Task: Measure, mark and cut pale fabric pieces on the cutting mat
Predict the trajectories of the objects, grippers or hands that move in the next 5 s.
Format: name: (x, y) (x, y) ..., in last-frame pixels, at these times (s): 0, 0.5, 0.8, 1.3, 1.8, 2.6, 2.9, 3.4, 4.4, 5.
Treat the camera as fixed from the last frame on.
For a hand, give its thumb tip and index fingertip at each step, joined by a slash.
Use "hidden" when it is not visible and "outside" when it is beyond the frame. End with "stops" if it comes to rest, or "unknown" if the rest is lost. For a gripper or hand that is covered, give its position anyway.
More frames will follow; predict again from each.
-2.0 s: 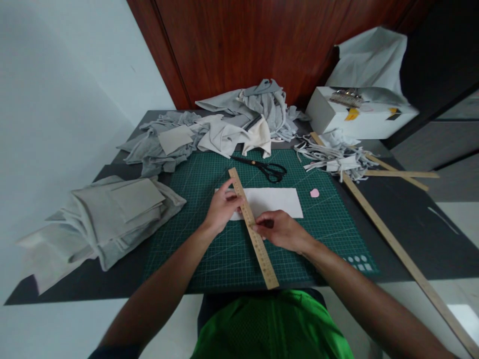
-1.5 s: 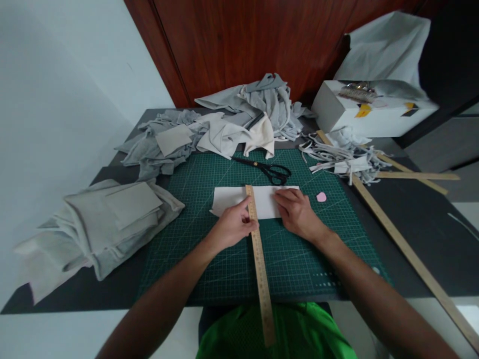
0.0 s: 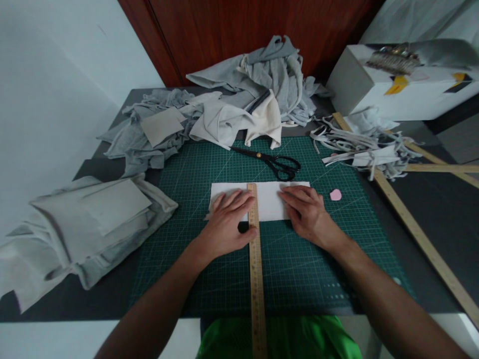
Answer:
short wooden ruler: (255, 255) (255, 256) (256, 255) (276, 237) (278, 197) (267, 196) (268, 191) stops
left hand: (253, 229)/(258, 202) (253, 229)/(258, 201) (248, 220)/(255, 199) (237, 215)/(242, 207) (241, 226)/(244, 222) (239, 223)/(241, 205) (239, 222)/(241, 202) (238, 221)/(239, 199) stops
right hand: (289, 206)/(277, 195) (289, 206)/(277, 194) (266, 231)/(263, 217) (273, 235)/(270, 224) (277, 203)/(259, 192) (265, 203)/(250, 196) (268, 195)/(260, 192) (269, 195)/(261, 191) (270, 207)/(260, 191) (270, 209)/(260, 192)

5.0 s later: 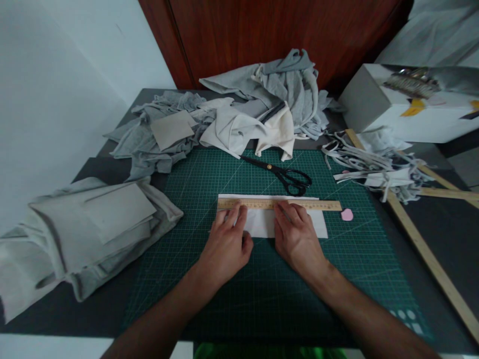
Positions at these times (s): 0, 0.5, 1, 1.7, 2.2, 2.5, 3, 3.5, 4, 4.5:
pink tailor's chalk: (347, 214) (347, 214) (347, 214) (348, 213) (308, 226) (302, 231) (301, 229) (263, 217) stops
left hand: (245, 233)/(247, 210) (245, 233)/(249, 209) (246, 228)/(250, 209) (243, 222)/(252, 211) (244, 223)/(252, 211) (244, 224)/(252, 211) (234, 212)/(254, 208) (238, 218)/(251, 213) (243, 220)/(252, 209) (235, 219)/(251, 207)
right hand: (280, 224)/(270, 206) (279, 224)/(270, 207) (313, 209)/(303, 203) (347, 215)/(349, 207) (309, 230)/(305, 225) (304, 239)/(299, 235) (303, 233)/(298, 230) (263, 218)/(257, 216) (261, 218)/(255, 218) (264, 219)/(257, 215)

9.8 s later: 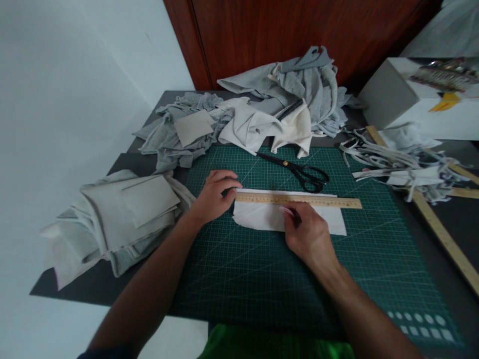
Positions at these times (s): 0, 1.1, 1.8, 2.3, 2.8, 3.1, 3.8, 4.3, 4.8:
pink tailor's chalk: (287, 211) (275, 213) (278, 208) (269, 206) (267, 206) stops
left hand: (232, 187)/(240, 188) (245, 196)/(256, 197) (246, 209)/(260, 207) (253, 211)/(258, 209) stops
right hand: (286, 212)/(283, 209) (280, 216)/(273, 211) (277, 210)/(276, 212) (271, 210)/(266, 205) (269, 211)/(265, 204) (267, 211)/(264, 206) stops

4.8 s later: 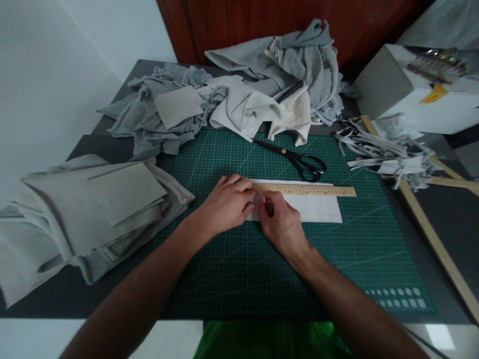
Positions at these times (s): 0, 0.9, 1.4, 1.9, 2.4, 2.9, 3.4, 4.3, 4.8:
pink tailor's chalk: (263, 198) (263, 202) (284, 193) (322, 196) (320, 189) (304, 193) (298, 196) stops
left hand: (252, 205)/(253, 200) (252, 205)/(254, 200) (252, 205)/(256, 198) (251, 203)/(256, 197) (250, 200)/(256, 194) (262, 203)/(270, 192) stops
right hand: (265, 203)/(261, 200) (264, 203)/(262, 201) (282, 194)/(286, 192) (317, 195)/(320, 192) (318, 191)/(318, 188) (305, 196)/(303, 192) (298, 201)/(298, 196) (295, 200)/(295, 196) (295, 201)/(295, 199)

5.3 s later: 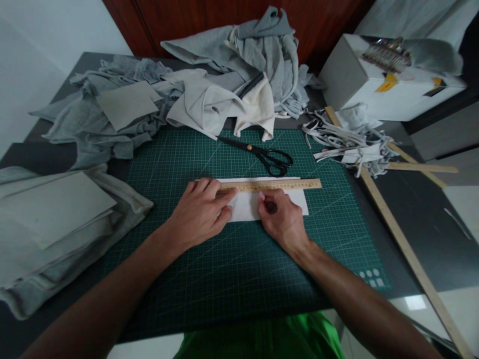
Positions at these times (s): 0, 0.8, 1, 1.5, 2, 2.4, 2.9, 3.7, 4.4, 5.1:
pink tailor's chalk: (262, 195) (263, 196) (299, 179) (346, 172) (329, 174) (314, 180) (298, 195) (294, 190) stops
right hand: (260, 199)/(261, 199) (263, 197)/(266, 195) (293, 180)/(306, 171) (343, 170)/(353, 167) (328, 172)/(329, 171) (314, 180)/(315, 177) (299, 202)/(295, 196) (297, 197)/(292, 192) (296, 197)/(290, 193) (295, 198)/(289, 194)

